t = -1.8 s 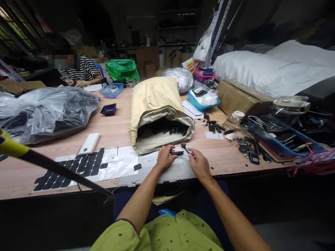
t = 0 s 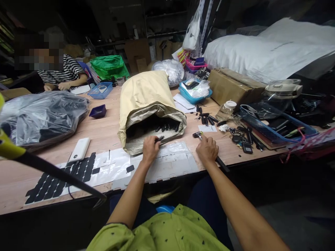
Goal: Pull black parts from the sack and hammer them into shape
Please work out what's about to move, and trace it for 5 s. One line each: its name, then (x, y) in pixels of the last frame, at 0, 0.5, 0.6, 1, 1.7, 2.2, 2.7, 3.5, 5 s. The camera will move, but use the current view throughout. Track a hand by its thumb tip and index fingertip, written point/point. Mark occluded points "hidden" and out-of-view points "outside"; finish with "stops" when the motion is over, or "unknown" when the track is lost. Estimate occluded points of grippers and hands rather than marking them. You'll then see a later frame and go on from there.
small hammer with black handle: (208, 148) (207, 148) (202, 148) (185, 158) (197, 146) (199, 147) (200, 147) (198, 147) (181, 160)
slim black part: (159, 139) (168, 150) (168, 150) (169, 150) (169, 149) (176, 172) hidden hidden hidden
left hand: (157, 141)/(158, 139) (167, 152)/(169, 150) (168, 152)/(169, 149) (169, 152)/(169, 149) (169, 152)/(169, 150) (172, 174)/(175, 169) (161, 191)/(167, 188) (143, 136)/(143, 134) (168, 152)/(167, 140)
right hand: (201, 142)/(201, 137) (202, 142)/(199, 137) (198, 144)/(194, 138) (182, 153)/(176, 147) (193, 143)/(189, 138) (193, 142)/(192, 137) (193, 142)/(192, 137) (192, 142)/(191, 137) (176, 155)/(170, 148)

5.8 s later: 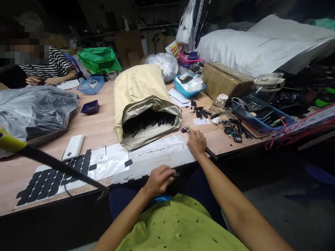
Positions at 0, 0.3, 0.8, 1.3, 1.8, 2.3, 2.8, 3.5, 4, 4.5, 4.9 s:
small hammer with black handle: (197, 141) (196, 141) (196, 142) (196, 142) (196, 141) (181, 150) (181, 151) (202, 137) stops
slim black part: hidden hidden hidden (148, 134) (165, 143) (165, 143) (165, 143) hidden hidden hidden hidden
left hand: (171, 177)/(176, 172) (160, 183)/(163, 178) (142, 132)/(141, 129) (148, 136)/(149, 134) (165, 145)/(166, 142) stops
right hand: (190, 135)/(189, 131) (191, 136)/(189, 131) (190, 136)/(189, 132) (189, 136)/(188, 132) (190, 136)/(188, 131) (177, 146)/(172, 141) (177, 146)/(171, 141) (195, 131)/(195, 127) stops

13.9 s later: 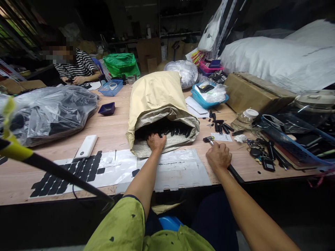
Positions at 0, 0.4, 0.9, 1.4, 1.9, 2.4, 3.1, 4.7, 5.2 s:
small hammer with black handle: (220, 157) (219, 157) (219, 156) (218, 155) (218, 156) (216, 163) (196, 174) (208, 163) (208, 163)
slim black part: hidden hidden hidden (171, 154) (176, 162) (179, 163) (179, 163) hidden hidden
left hand: (162, 136)/(159, 137) (162, 135)/(159, 137) (161, 135)/(159, 137) (170, 157)/(169, 155) (175, 164)/(175, 162) (176, 165)/(177, 162) (177, 165)/(178, 162) unknown
right hand: (212, 147)/(212, 145) (212, 147)/(212, 145) (211, 147)/(212, 145) (210, 147)/(211, 143) (210, 147)/(210, 143) (206, 157)/(205, 152) (187, 168)/(182, 157) (200, 153)/(200, 149) (200, 153)/(200, 149)

